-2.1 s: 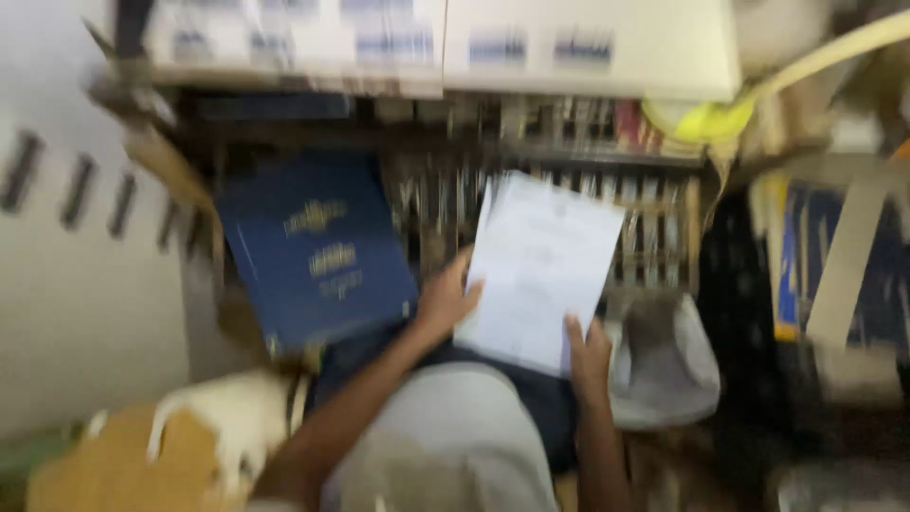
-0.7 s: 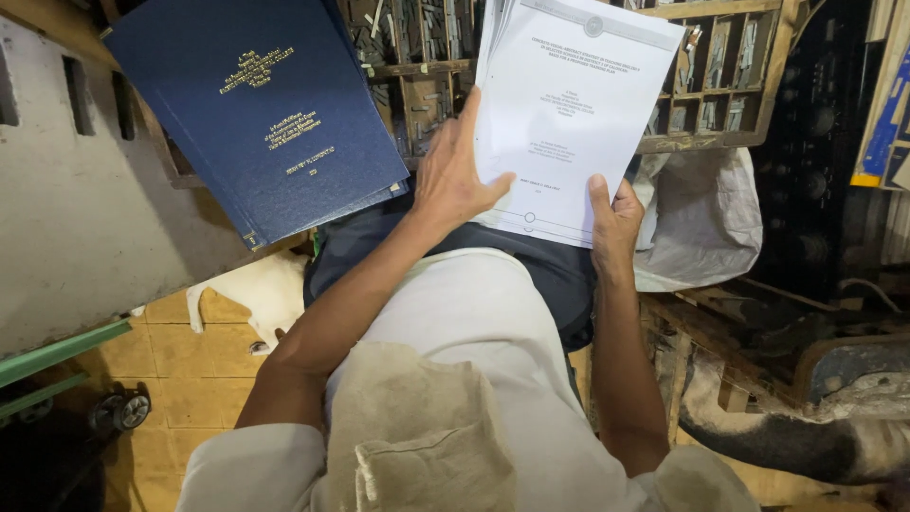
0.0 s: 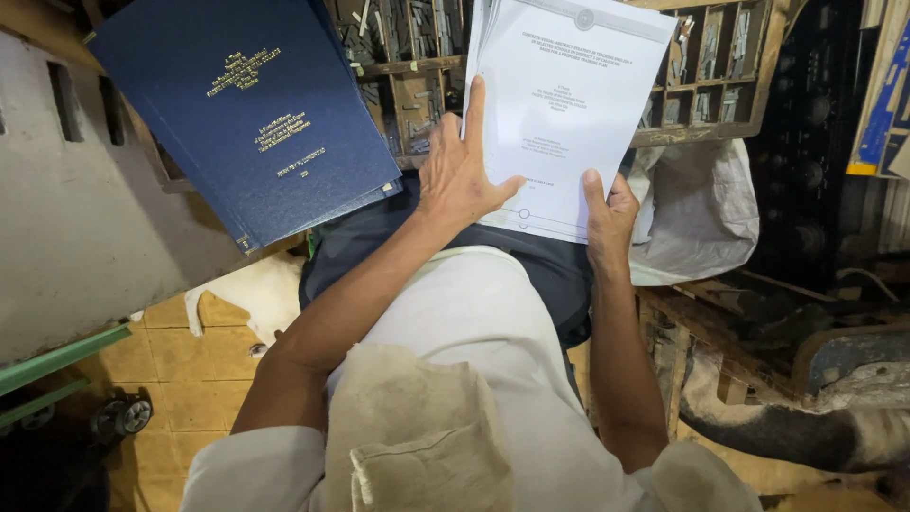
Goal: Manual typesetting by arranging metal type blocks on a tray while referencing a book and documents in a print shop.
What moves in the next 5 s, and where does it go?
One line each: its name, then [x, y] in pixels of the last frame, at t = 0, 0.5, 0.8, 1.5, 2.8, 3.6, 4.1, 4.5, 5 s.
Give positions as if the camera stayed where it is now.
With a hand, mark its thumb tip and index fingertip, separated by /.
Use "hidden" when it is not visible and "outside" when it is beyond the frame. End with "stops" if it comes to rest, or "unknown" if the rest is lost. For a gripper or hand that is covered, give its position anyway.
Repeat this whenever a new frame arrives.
stack of white printed pages: [566, 117] [565, 118] [671, 113] [625, 83] [626, 48] stops
left hand: [524, 182]/[476, 81] [492, 144]/[452, 72] [515, 139]/[524, 134] [520, 78]/[522, 58] [317, 114]/[318, 87] [315, 121]/[314, 97] [102, 21]/outside outside outside
right hand: [592, 173]/[588, 162] [591, 178]/[594, 157] [639, 187]/[655, 165] [661, 153]/[661, 139] [744, 77]/[755, 60] outside outside outside outside

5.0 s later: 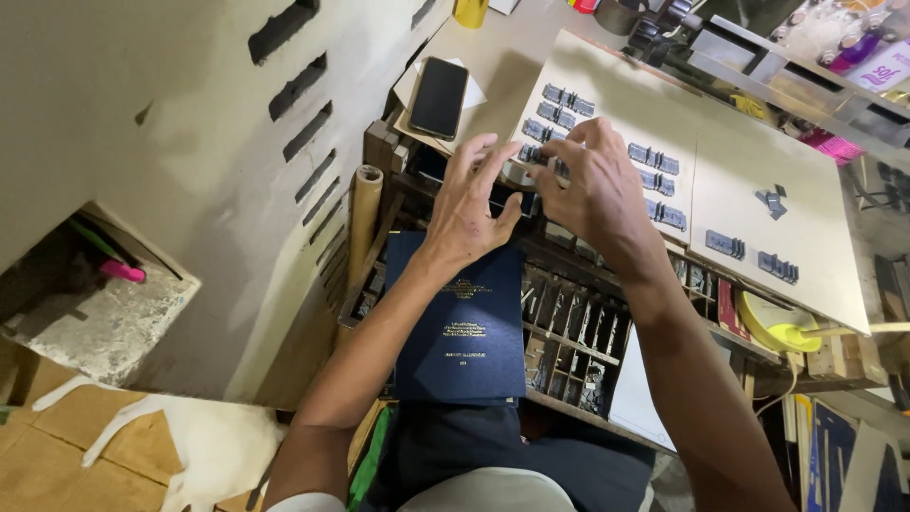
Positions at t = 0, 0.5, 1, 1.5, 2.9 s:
right hand: [542, 171]/[545, 156] [575, 146]/[563, 139] [561, 153]/[546, 159] [589, 185]/[569, 153] [705, 187]/[704, 158]

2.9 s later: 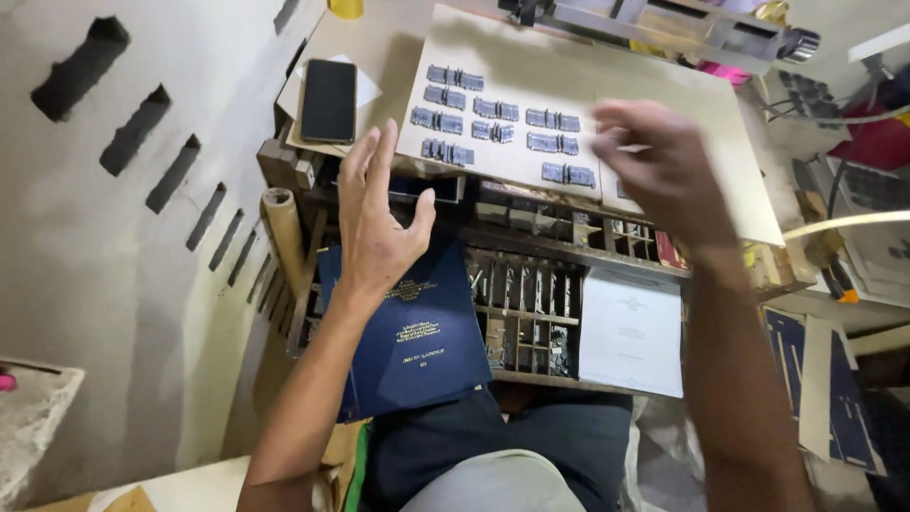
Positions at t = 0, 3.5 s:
left hand: [427, 193]/[395, 125] [366, 130]/[322, 92]
right hand: [596, 146]/[589, 117] [599, 422]/[603, 431]

